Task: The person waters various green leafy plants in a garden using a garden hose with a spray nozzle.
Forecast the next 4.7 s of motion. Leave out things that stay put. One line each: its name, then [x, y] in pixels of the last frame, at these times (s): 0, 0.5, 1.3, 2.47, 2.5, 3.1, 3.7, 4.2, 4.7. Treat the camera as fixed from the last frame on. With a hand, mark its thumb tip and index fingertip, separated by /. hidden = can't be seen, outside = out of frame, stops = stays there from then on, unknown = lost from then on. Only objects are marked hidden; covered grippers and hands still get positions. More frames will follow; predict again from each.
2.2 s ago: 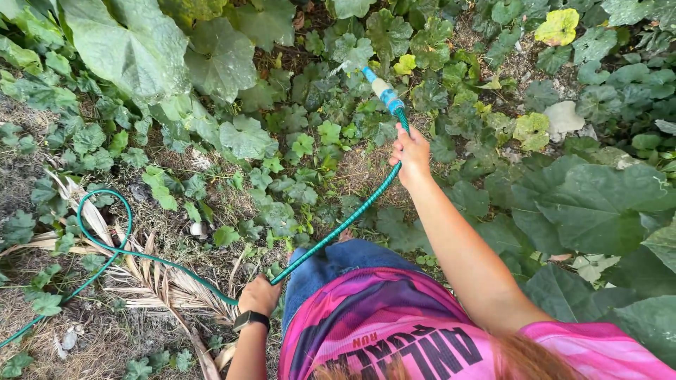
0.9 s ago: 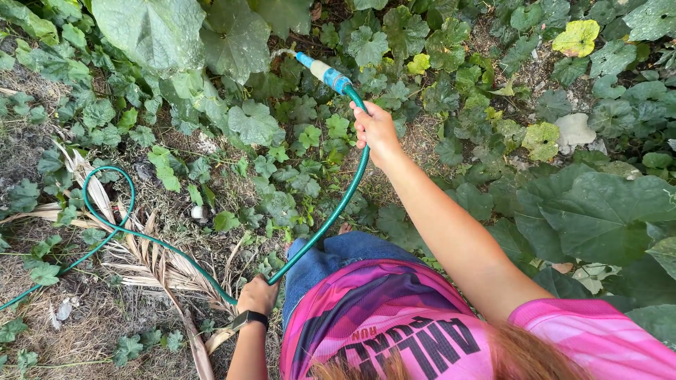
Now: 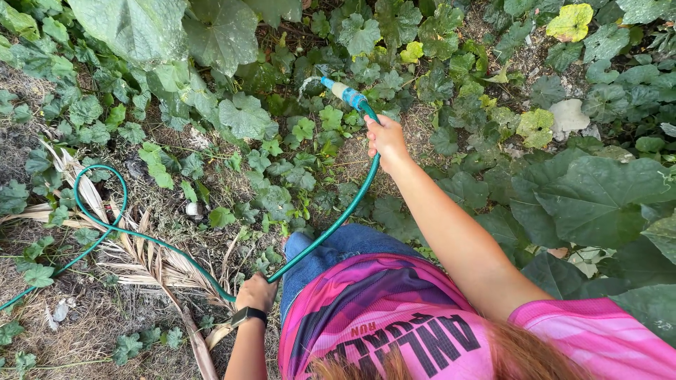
green garden hose with blue spray nozzle: [336, 225] [340, 235] [350, 228] [365, 222] [365, 221] [374, 208] [373, 204] [367, 202] [367, 200]
left hand: [278, 278]/[264, 286] [277, 284]/[264, 288] [282, 277]/[266, 278] [299, 254]/[277, 259] [298, 254]/[277, 259] [306, 241]/[284, 244] stops
right hand: [368, 120]/[364, 119] [367, 136]/[367, 140] [397, 138]/[397, 142] [440, 142]/[438, 146] [440, 143]/[438, 147] [461, 126]/[459, 129] [457, 117]/[455, 121] [446, 108]/[441, 107] [440, 103]/[436, 104]

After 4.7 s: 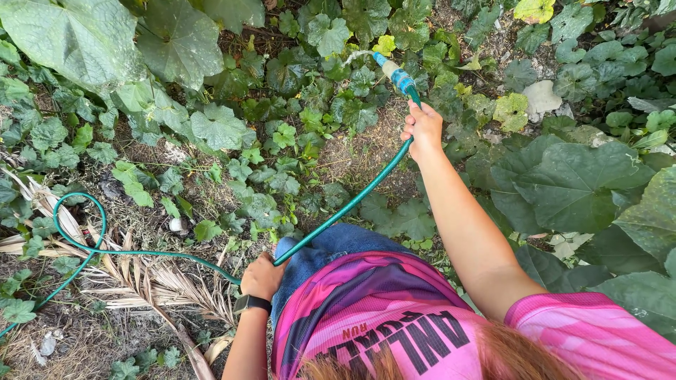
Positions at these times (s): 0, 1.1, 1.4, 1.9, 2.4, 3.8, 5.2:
green garden hose with blue spray nozzle: [350, 206] [361, 196] [364, 191] [370, 155] [400, 150] [399, 155] [401, 193]
left hand: [289, 257]/[270, 261] [303, 243]/[283, 248] [305, 241]/[285, 248] [314, 212]/[292, 220] [336, 198]/[312, 204] [337, 201]/[314, 208] [340, 225]/[313, 229]
right hand: [413, 102]/[409, 103] [438, 89]/[436, 92] [440, 83]/[437, 85] [467, 26]/[463, 31] [522, 36]/[517, 42] [520, 41]/[513, 43] [511, 125]/[508, 126]

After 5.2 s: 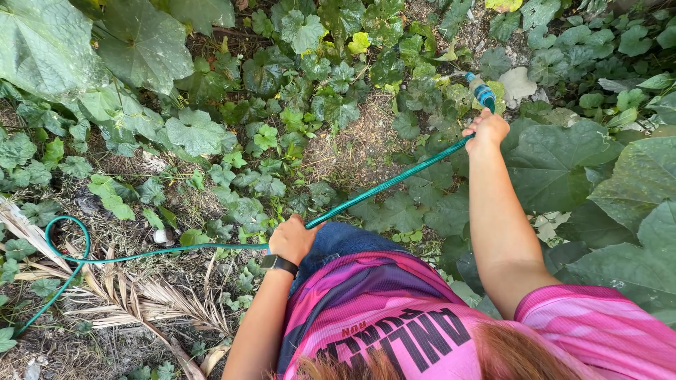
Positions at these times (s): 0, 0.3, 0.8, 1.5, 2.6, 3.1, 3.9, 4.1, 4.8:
green garden hose with blue spray nozzle: [383, 186] [386, 188] [383, 195] [382, 194] [402, 186] [413, 177] [409, 191] [404, 197] [405, 214]
left hand: [324, 222]/[297, 229] [324, 223]/[297, 227] [321, 225]/[295, 231] [320, 228]/[294, 232] [339, 219]/[313, 221] [351, 211]/[326, 213] [346, 217]/[320, 217] [341, 222]/[318, 219] [341, 230]/[316, 217]
right hand: [486, 111]/[483, 112] [488, 122]/[484, 118] [479, 142]/[475, 136] [480, 136]/[476, 131] [519, 133]/[513, 125] [540, 119]/[530, 114] [519, 149]/[516, 142] [507, 155]/[504, 150] [518, 188]/[518, 188]

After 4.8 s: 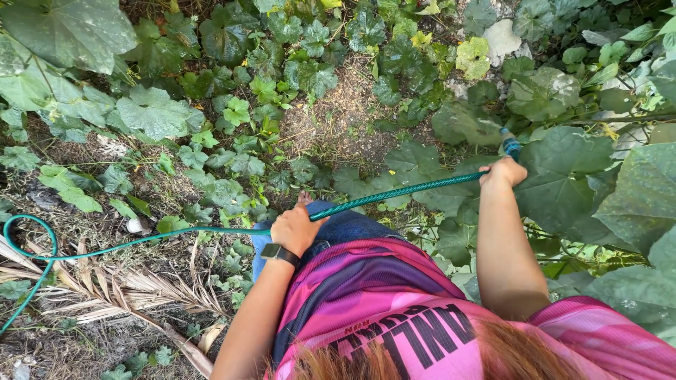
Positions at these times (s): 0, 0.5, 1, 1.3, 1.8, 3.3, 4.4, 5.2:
green garden hose with blue spray nozzle: [393, 193] [389, 195] [387, 197] [387, 198] [386, 199] [420, 179] [280, 242] [280, 236]
left hand: [329, 217]/[301, 205] [322, 220]/[297, 217] [323, 220]/[297, 217] [323, 221]/[297, 218] [324, 223]/[296, 219] [358, 207]/[338, 205] [249, 317]/[237, 322] [250, 306]/[239, 310]
right hand: [506, 158]/[505, 158] [495, 166]/[495, 161] [496, 169]/[498, 166] [496, 169]/[498, 166] [497, 166]/[496, 164] [573, 139]/[573, 137] [251, 138]/[251, 141] [268, 123]/[263, 123]

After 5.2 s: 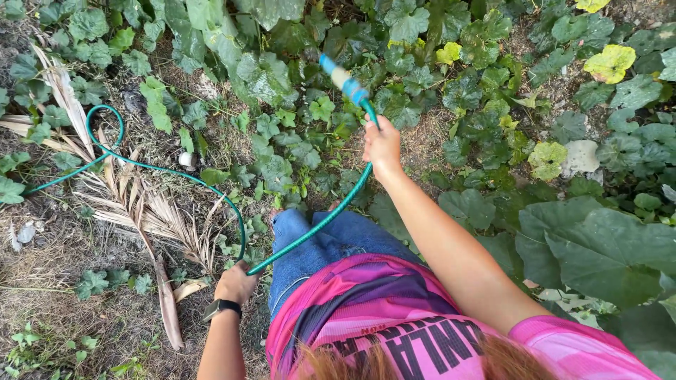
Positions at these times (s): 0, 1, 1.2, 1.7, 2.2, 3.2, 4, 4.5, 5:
green garden hose with blue spray nozzle: [324, 222] [344, 214] [353, 193] [349, 199] [350, 219] [380, 199] [398, 189] [403, 196] [467, 156]
left hand: [262, 270]/[250, 269] [276, 248]/[259, 245] [280, 238]/[262, 238] [277, 242]/[260, 242] [275, 241]/[258, 238] [299, 217]/[281, 210] [311, 206]/[293, 198] [320, 198]/[305, 191] [358, 170]/[341, 163]
right hand: [370, 123]/[366, 121] [412, 119]/[411, 125] [431, 94]/[426, 91] [425, 107]/[420, 111] [427, 164]/[428, 172] [472, 161]/[471, 170] [498, 153]/[498, 164] [506, 175]/[505, 183] [597, 118]/[597, 115]

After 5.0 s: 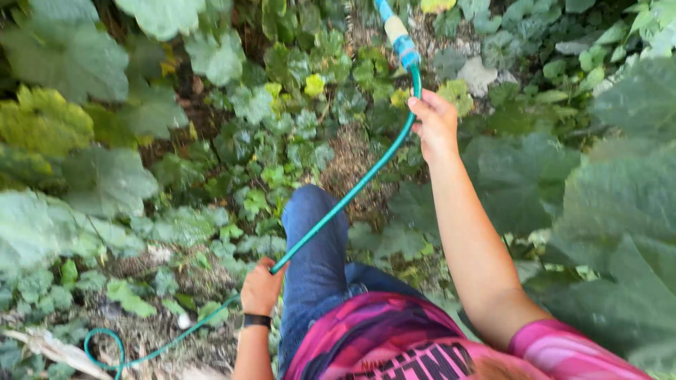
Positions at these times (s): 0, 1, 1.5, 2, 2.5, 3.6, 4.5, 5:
green garden hose with blue spray nozzle: [352, 193] [295, 48] [303, 10] outside outside outside outside outside
left hand: [286, 264]/[271, 266] [246, 114]/[230, 129] [265, 38]/[258, 64] [264, 8]/[254, 35] [268, 12]/[261, 42] [278, 7]/[269, 36] outside outside/[301, 3]
right hand: [411, 103]/[412, 97] outside outside outside outside outside outside outside

